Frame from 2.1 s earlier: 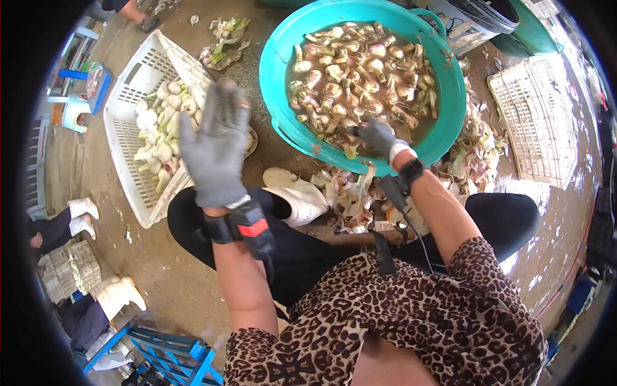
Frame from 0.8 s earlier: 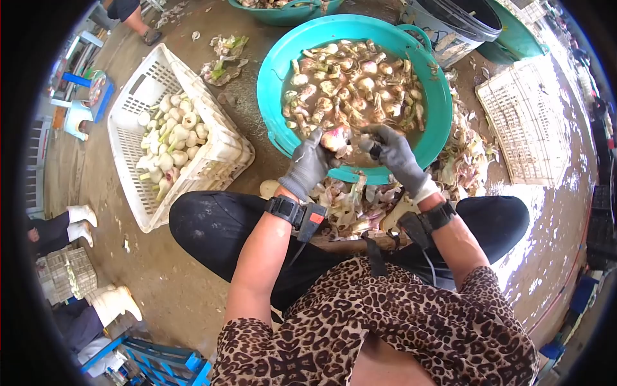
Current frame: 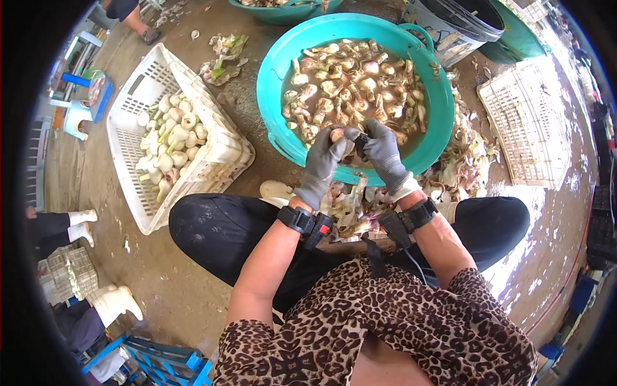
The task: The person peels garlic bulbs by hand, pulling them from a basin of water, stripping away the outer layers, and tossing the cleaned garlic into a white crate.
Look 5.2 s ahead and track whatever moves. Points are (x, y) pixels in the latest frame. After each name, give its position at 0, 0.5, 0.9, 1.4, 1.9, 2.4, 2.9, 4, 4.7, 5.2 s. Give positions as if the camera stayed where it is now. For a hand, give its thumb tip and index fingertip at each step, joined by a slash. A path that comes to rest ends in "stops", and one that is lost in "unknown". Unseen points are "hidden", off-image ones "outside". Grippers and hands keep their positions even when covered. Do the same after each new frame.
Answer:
small garlic bulb: (338, 136) (338, 139) (336, 143) (334, 135) (341, 140) (345, 144) (337, 134) (346, 150) (349, 137) (354, 157)
small dark-handled knife: (360, 141) (360, 141) (357, 143) (355, 145) (363, 151) hidden hidden hidden (368, 159) (367, 164)
left hand: (342, 137)/(350, 132) (330, 132)/(343, 130) (330, 134)/(342, 137) (341, 139)/(339, 135) (332, 132)/(319, 127) (337, 145)/(331, 139) (321, 139)/(319, 133) (339, 147)/(338, 139) (331, 141)/(334, 133) (346, 144)/(340, 142)
right hand: (351, 131)/(355, 137) (350, 134)/(350, 134) (351, 135)/(350, 134) (353, 141)/(353, 135) (357, 141)/(356, 140) (355, 149)/(356, 149) (378, 166)/(372, 145) (355, 148)/(361, 139) (361, 162)/(354, 149) (354, 164)/(351, 145)

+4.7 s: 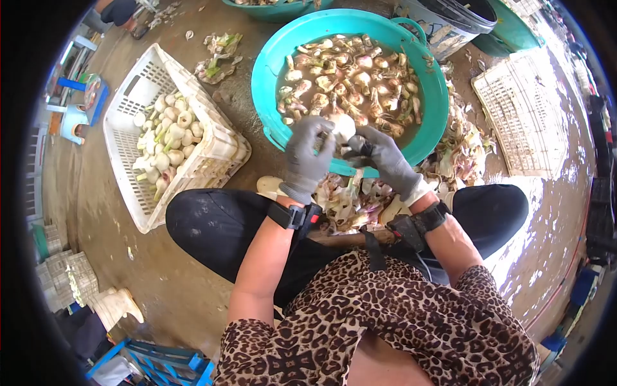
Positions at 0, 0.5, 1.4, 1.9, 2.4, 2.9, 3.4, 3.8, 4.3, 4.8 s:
small garlic bulb: (343, 126) (349, 147) (369, 146) (438, 42) hidden hidden hidden hidden hidden hidden
left hand: (325, 131)/(328, 123) (340, 134)/(334, 132) (308, 120)/(308, 123) (338, 146)/(336, 146) (367, 169)/(364, 158) (352, 157)/(341, 122) stops
right hand: (356, 151)/(349, 139) (349, 154)/(346, 135) (373, 139)/(366, 128) (441, 58)/(431, 53) (385, 136)/(387, 131) (358, 131)/(354, 133) (353, 130)/(357, 136) (364, 136)/(358, 134) (353, 129)/(358, 137) (362, 131)/(357, 134)

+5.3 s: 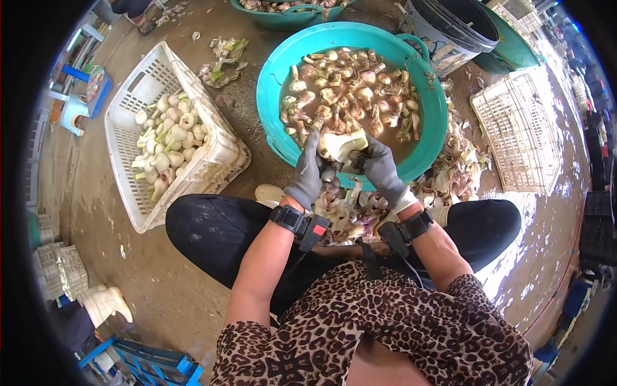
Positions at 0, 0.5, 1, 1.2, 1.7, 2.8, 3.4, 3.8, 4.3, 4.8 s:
garlic bulb with thin stem: (333, 146) (327, 148) (341, 149) (349, 147) (314, 132) hidden hidden hidden hidden hidden
small dark-handled knife: (357, 159) hidden hidden hidden hidden hidden (418, 149) (349, 145) (370, 145) (363, 149)
left hand: (316, 132)/(335, 138) (312, 131)/(333, 148) (323, 137)/(324, 135) (322, 136)/(328, 133) (293, 131)/(304, 128) (202, 126)/(221, 106) (266, 117)/(282, 110) (285, 123)/(295, 119) (350, 160)/(336, 133) (354, 166)/(334, 135)
right hand: (351, 153)/(348, 147) (353, 159)/(350, 156) (376, 151)/(372, 141) (385, 156)/(385, 141) (363, 193)/(351, 184) (341, 161)/(353, 154) (414, 159)/(413, 149) (341, 149)/(351, 145) (364, 133)/(359, 140) (352, 138)/(352, 144)

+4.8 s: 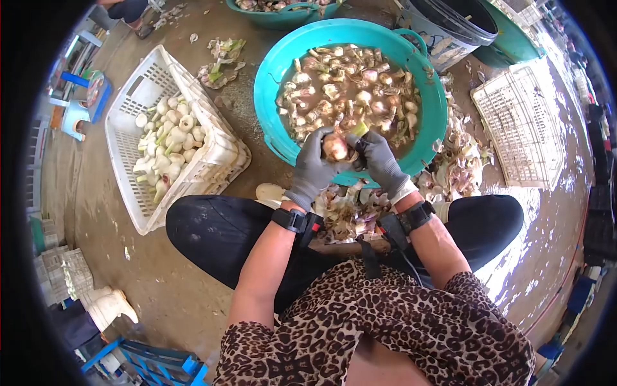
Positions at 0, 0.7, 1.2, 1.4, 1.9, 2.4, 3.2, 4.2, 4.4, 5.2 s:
large garlic bulb with green stem: (336, 146) (328, 144) (330, 141) (327, 152) (331, 144) (352, 157) (321, 144) (332, 150) (262, 115) hidden
small dark-handled knife: (360, 146) (363, 153) (366, 158) (362, 161) (367, 154) (371, 148) (341, 159) (354, 150) (362, 141) (362, 148)
pale green garlic peel: hidden hidden (354, 149) (350, 155) (329, 216) stops
left hand: (351, 164)/(331, 132) (311, 130)/(330, 138) (315, 130)/(315, 133) (326, 140)/(315, 137) (325, 141)/(321, 131) (344, 157)/(344, 144) (319, 150)/(322, 138) (310, 142)/(317, 143) (243, 127)/(258, 117) (343, 154)/(333, 127)
right hand: (348, 135)/(349, 142) (346, 155)/(344, 147) (352, 157)/(346, 153) (355, 155)/(349, 152) (357, 150)/(356, 141) (369, 150)/(373, 147) (331, 150)/(327, 152) (351, 151)/(350, 137) (358, 140)/(357, 135) (353, 142)/(353, 143)

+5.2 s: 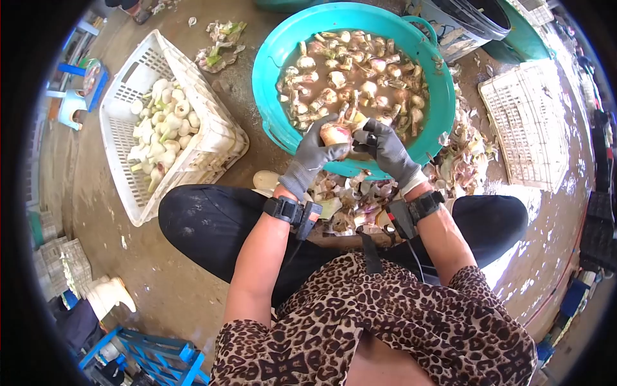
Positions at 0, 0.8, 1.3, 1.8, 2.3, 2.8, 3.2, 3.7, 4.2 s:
purple-streaked garlic bulb: (336, 135) (338, 144) (332, 135) (330, 123) (345, 138) (344, 138) (338, 144) (346, 137) (338, 129)
small dark-handled knife: (366, 139) (364, 147) (364, 147) (358, 152) (352, 156) (345, 162) (340, 166) (360, 146) hidden
left hand: (347, 145)/(337, 116) (326, 128)/(339, 126) (336, 139)/(318, 125) (314, 127)/(311, 122) (333, 143)/(333, 129) (328, 134)/(329, 130) (320, 141)/(323, 136) (337, 136)/(336, 133) (329, 138)/(325, 126)
right hand: (357, 132)/(357, 134) (352, 138)/(353, 134) (356, 145)/(351, 130) (435, 118)/(427, 115) (356, 132)/(356, 116) (335, 158)/(345, 117) (338, 158)/(339, 126) (356, 131)/(346, 134) (368, 130)/(365, 126)

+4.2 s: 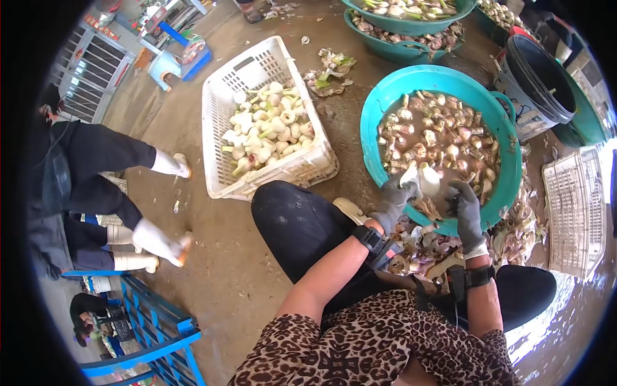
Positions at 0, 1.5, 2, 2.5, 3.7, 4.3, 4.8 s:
purple-streaked garlic bulb: (427, 180) (451, 210) (480, 182) (462, 191) hidden hidden hidden
small dark-handled knife: hidden hidden (496, 205) (474, 213) hidden hidden (450, 193)
left hand: (418, 186)/(417, 175) (418, 200)/(410, 198) (447, 223)/(447, 199) (436, 169)/(438, 172) (418, 164)/(412, 147) (421, 187)/(418, 170) (433, 205)/(430, 170)
right hand: (451, 188)/(448, 184) (469, 213)/(471, 204) (498, 191)/(494, 194) (472, 201)/(465, 200) (442, 221)/(440, 216) (448, 200)/(448, 192) (451, 179)/(445, 185)

